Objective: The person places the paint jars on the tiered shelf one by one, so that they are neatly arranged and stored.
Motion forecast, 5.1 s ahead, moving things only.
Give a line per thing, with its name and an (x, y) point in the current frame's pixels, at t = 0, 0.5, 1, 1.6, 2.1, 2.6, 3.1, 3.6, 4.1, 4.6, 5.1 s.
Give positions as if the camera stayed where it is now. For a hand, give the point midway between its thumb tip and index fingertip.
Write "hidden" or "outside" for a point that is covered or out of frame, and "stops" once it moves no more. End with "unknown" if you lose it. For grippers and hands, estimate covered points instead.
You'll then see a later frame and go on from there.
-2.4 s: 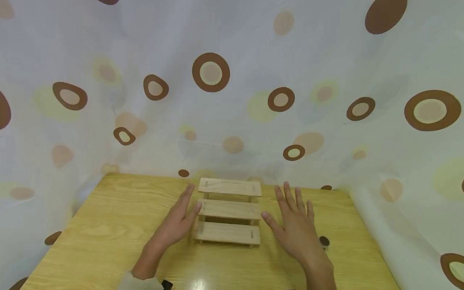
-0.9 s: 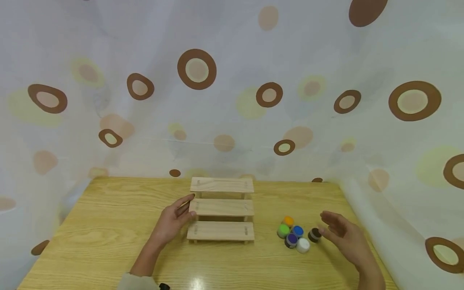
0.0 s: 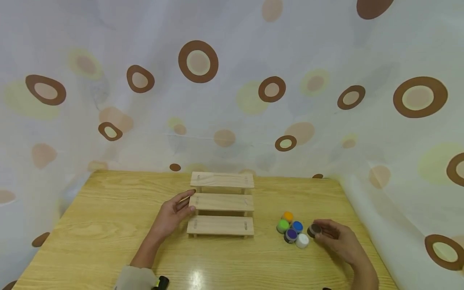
dark brown paint jar: (314, 230) (315, 225) (315, 210) (298, 198) (284, 183) (267, 173) (238, 164) (215, 161) (211, 165) (208, 173) (209, 174)
right hand: (316, 224) (317, 218) (319, 205) (302, 193) (288, 178) (272, 170) (241, 163) (219, 160) (215, 163) (212, 170) (213, 171)

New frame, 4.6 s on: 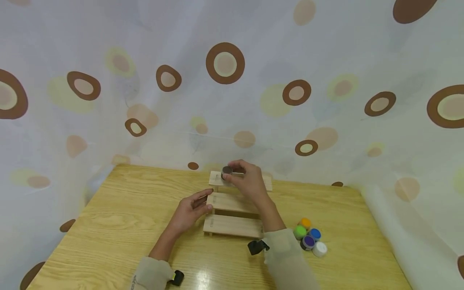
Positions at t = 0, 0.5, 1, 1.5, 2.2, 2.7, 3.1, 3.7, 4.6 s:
right hand: (231, 170) (231, 171) (245, 165) (272, 168) (326, 193) (336, 206) (329, 219) (324, 233) (320, 241)

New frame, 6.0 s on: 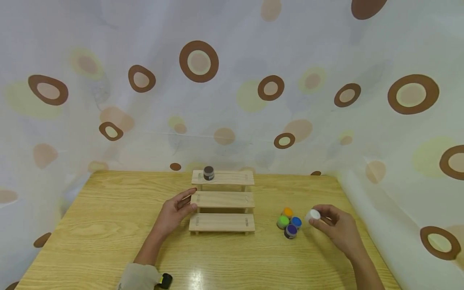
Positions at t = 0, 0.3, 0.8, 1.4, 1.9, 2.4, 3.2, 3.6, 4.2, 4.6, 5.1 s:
white paint jar: (313, 216) (309, 210) (300, 189) (282, 178) (263, 173) (251, 170) (241, 171) stops
right hand: (313, 211) (309, 204) (301, 186) (284, 176) (265, 171) (254, 168) (243, 168) (241, 171) (251, 168) (267, 167) (289, 171)

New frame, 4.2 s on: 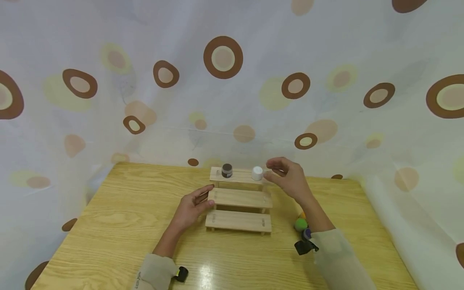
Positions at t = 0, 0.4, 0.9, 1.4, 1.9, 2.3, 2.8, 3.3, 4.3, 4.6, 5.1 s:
blue paint jar: (314, 227) (314, 227) (314, 227) (314, 227) (314, 227) (314, 227) (314, 227) (314, 227) (319, 223) (328, 216) (327, 207)
right hand: (269, 168) (286, 168) (310, 173) (327, 179) (326, 191) (324, 208) (324, 222) (320, 223) (321, 218) (330, 210) (328, 201)

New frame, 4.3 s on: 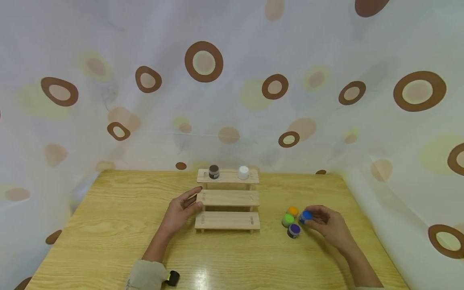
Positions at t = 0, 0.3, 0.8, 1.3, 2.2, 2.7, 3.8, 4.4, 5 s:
blue paint jar: (305, 217) (313, 209) (311, 201) (283, 191) (238, 185) (219, 191) (211, 197) stops
right hand: (307, 212) (314, 204) (312, 195) (285, 188) (242, 182) (222, 188) (218, 193) (235, 192) (261, 190)

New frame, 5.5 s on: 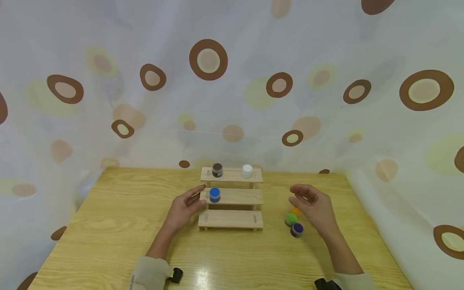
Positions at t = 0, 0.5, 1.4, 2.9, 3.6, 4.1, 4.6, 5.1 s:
orange paint jar: (295, 211) (295, 211) (295, 211) (305, 197) (293, 191) (269, 186) (254, 186) (248, 190)
right hand: (294, 191) (308, 198) (302, 207) (304, 194) (294, 187) (271, 183) (256, 183) (249, 187)

